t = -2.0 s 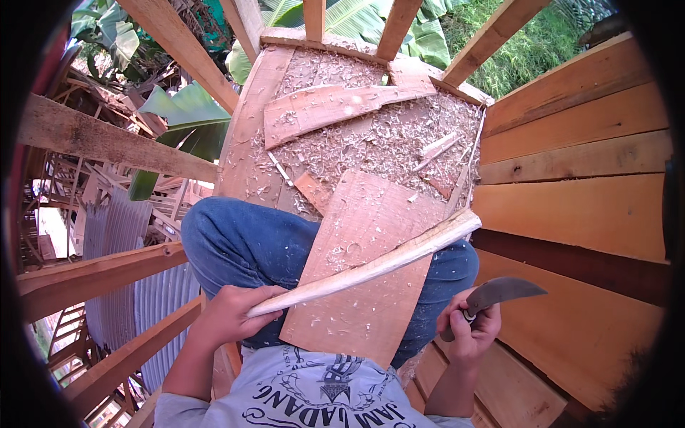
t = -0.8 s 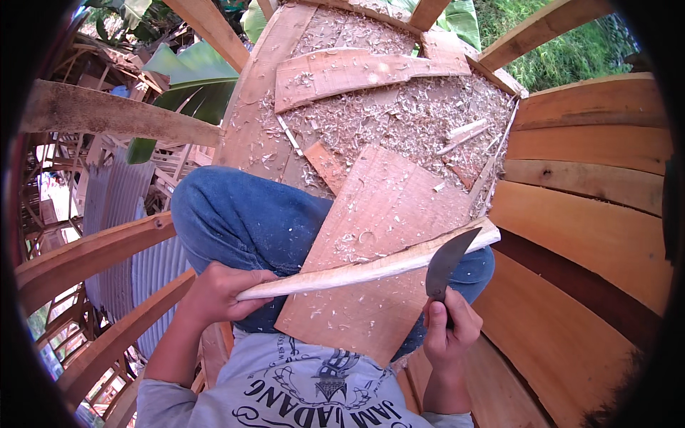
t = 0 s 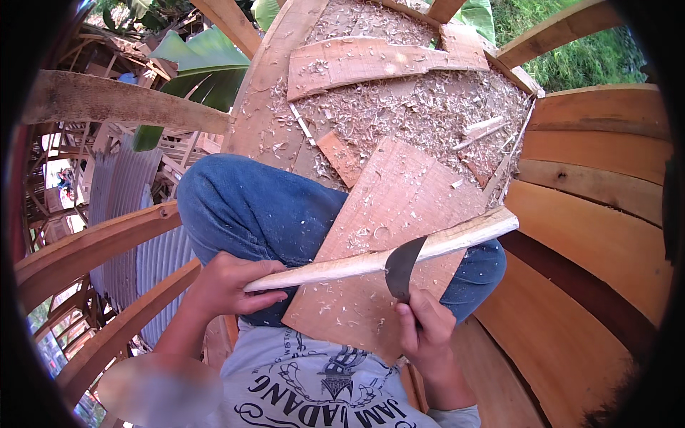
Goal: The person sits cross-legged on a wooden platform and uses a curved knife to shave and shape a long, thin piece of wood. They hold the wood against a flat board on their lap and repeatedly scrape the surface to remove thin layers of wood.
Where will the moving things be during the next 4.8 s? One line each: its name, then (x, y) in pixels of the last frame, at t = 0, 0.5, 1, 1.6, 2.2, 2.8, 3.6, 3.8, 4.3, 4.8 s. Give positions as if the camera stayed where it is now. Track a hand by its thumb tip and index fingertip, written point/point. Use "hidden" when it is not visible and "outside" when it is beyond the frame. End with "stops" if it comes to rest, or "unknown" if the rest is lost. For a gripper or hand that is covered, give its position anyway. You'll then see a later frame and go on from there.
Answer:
long thin piece of wood: (383, 260) (393, 262) (392, 258) (391, 253) (355, 251) (348, 250) (353, 241) (362, 242) (359, 240) (350, 238)
curved knife: (399, 284) (473, 273) (470, 266) (448, 267) (435, 257) (403, 254) (406, 240) (469, 229) (441, 232) (402, 239)
left hand: (282, 295)/(285, 277) (282, 295)/(284, 275) (282, 295)/(283, 276) (284, 296)/(283, 274) (293, 292)/(295, 269) (294, 291)/(295, 267) stops
right hand: (421, 297)/(420, 282) (429, 295)/(429, 280) (422, 295)/(420, 282) (414, 296)/(410, 284) (429, 281)/(425, 286) (409, 279)/(411, 276) (422, 263)/(415, 260) (441, 258)/(431, 252) (430, 258)/(421, 250) (421, 256)/(411, 247)

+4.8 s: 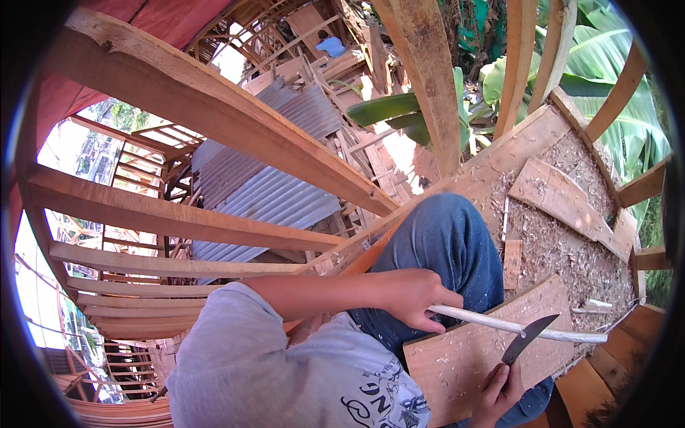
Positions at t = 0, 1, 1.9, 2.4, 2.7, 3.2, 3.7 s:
long thin piece of wood: (507, 326) (519, 329) (515, 326) (514, 327) (536, 324) (537, 380) (545, 388)
curved knife: (515, 349) (539, 355) (534, 358) (526, 353) (519, 366) (529, 396) (544, 402)
left hand: (443, 331)/(456, 313) (439, 331)/(453, 313) (441, 334)/(455, 313) (443, 337)/(452, 313) (463, 346)/(463, 327) (477, 391)/(480, 374) (470, 407)/(476, 384)
right hand: (517, 368)/(514, 358) (515, 370)/(517, 355) (521, 372)/(521, 360) (513, 369)/(514, 358) (511, 378)/(503, 366) (529, 390)/(530, 380) (524, 391)/(531, 378)

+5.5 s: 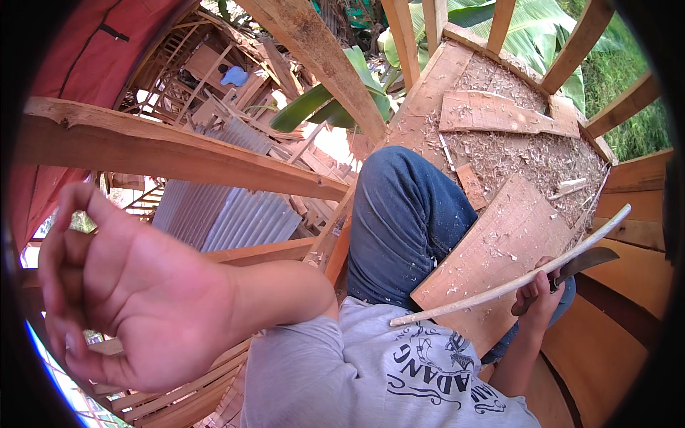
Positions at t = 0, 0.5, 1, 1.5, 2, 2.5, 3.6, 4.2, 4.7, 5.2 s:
long thin piece of wood: (524, 280) (529, 276) (557, 258) (563, 259) (546, 276) (551, 270) (556, 253) (558, 280) (554, 285) (555, 276)
curved knife: (567, 270) (574, 266) (579, 261) (581, 273) (589, 268) (559, 283) (556, 271) (567, 296) (566, 297) (559, 289)
left hand: (72, 365)/(76, 354) (503, 282)/(504, 231) (505, 304)/(503, 288) (505, 297)/(500, 279) (488, 311)/(482, 295) (484, 305)/(483, 287) (505, 248)/(516, 184) (513, 193)/(538, 157) unknown
right hand: (542, 268)/(540, 264) (548, 267)/(548, 257) (576, 265)/(554, 254) (573, 282)/(552, 278) (585, 276)/(575, 283) (563, 284)/(557, 288) (529, 269)/(536, 253) (529, 290)/(541, 275) (532, 291)/(539, 278) (530, 286)/(537, 275)

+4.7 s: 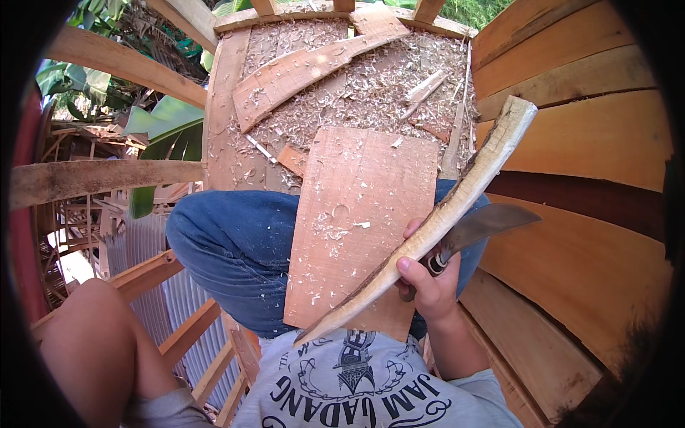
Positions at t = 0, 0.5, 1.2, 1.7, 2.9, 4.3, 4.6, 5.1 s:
long thin piece of wood: (430, 233) (423, 223) (442, 210) (367, 176) (367, 216) (225, 192) (311, 181) (219, 220)
curved knife: (458, 238) (441, 235) (440, 239) (376, 207) (404, 197) (478, 219) (462, 209) (468, 230)
flat rectangular wooden board: (362, 227) (362, 227) (362, 227) (362, 227) (362, 227) (385, 214) (381, 220) (379, 228)
right hand: (396, 264)/(404, 235) (388, 260)/(395, 236) (383, 257)/(391, 238) (350, 245)/(358, 207) (393, 218)/(429, 230) (435, 250)/(438, 227) (429, 239)/(436, 220) (432, 270)/(437, 226)

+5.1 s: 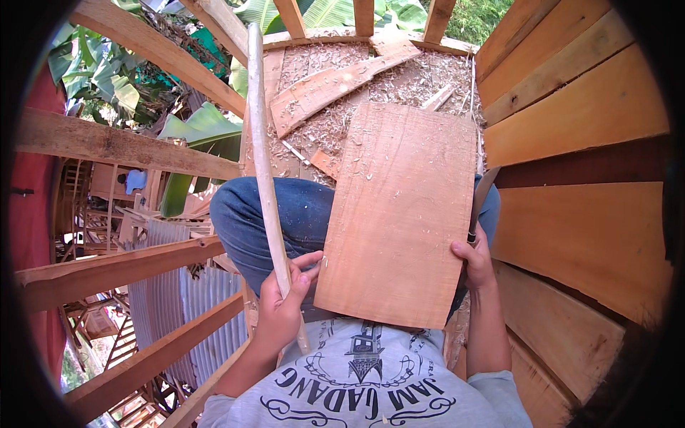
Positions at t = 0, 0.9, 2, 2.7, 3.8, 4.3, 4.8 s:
long thin piece of wood: (265, 190) (235, 270) (366, 169) (390, 172) (398, 170) (397, 175) (389, 169)
curved knife: (477, 209) (449, 246) (464, 235) (396, 203) (391, 195) (395, 199) (415, 173)
flat rectangular wooden board: (400, 214) (372, 242) (385, 229) (387, 210) stops
left hand: (304, 271)/(306, 276) (278, 328)/(282, 332) (308, 270)/(305, 260) (326, 266)/(306, 264) (332, 261)/(310, 260) (333, 260)/(310, 259) (335, 254)/(314, 253)
right hand: (449, 244)/(451, 210) (422, 288)/(432, 242) (440, 251)/(448, 237) (392, 217)/(431, 229) (396, 199)/(435, 208) (401, 201)/(439, 211) (411, 185)/(451, 193)

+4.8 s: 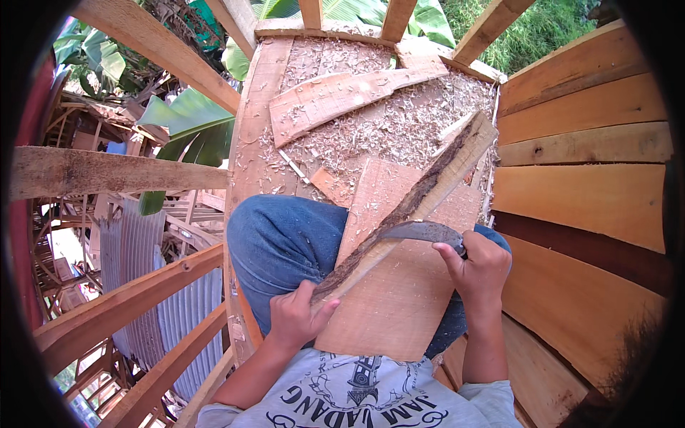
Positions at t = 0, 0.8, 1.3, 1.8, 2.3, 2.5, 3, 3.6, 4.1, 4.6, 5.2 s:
long thin piece of wood: (405, 214) (396, 204) (391, 203) (380, 201) (364, 187) (353, 187) (355, 184) (377, 189) (372, 189) (365, 193) (365, 194)
curved knife: (437, 233) (429, 216) (409, 232) (407, 229) (392, 229) (439, 173) (390, 217) (414, 208) (387, 231) (412, 188) (421, 174)
left hand: (339, 300)/(315, 296) (334, 297)/(313, 292) (331, 298)/(309, 294) (325, 294)/(308, 292) (315, 290)/(303, 294) (312, 290)/(303, 294) (318, 294)/(303, 293) stops
right hand: (431, 246)/(469, 260) (442, 217)/(472, 237) (413, 240)/(446, 254) (416, 234)/(449, 244) (389, 246)/(427, 246) (446, 185)/(464, 207) (388, 235)/(433, 231) (407, 226)/(447, 226) (403, 224)/(436, 217) (406, 213)/(432, 209) (412, 203)/(432, 201)

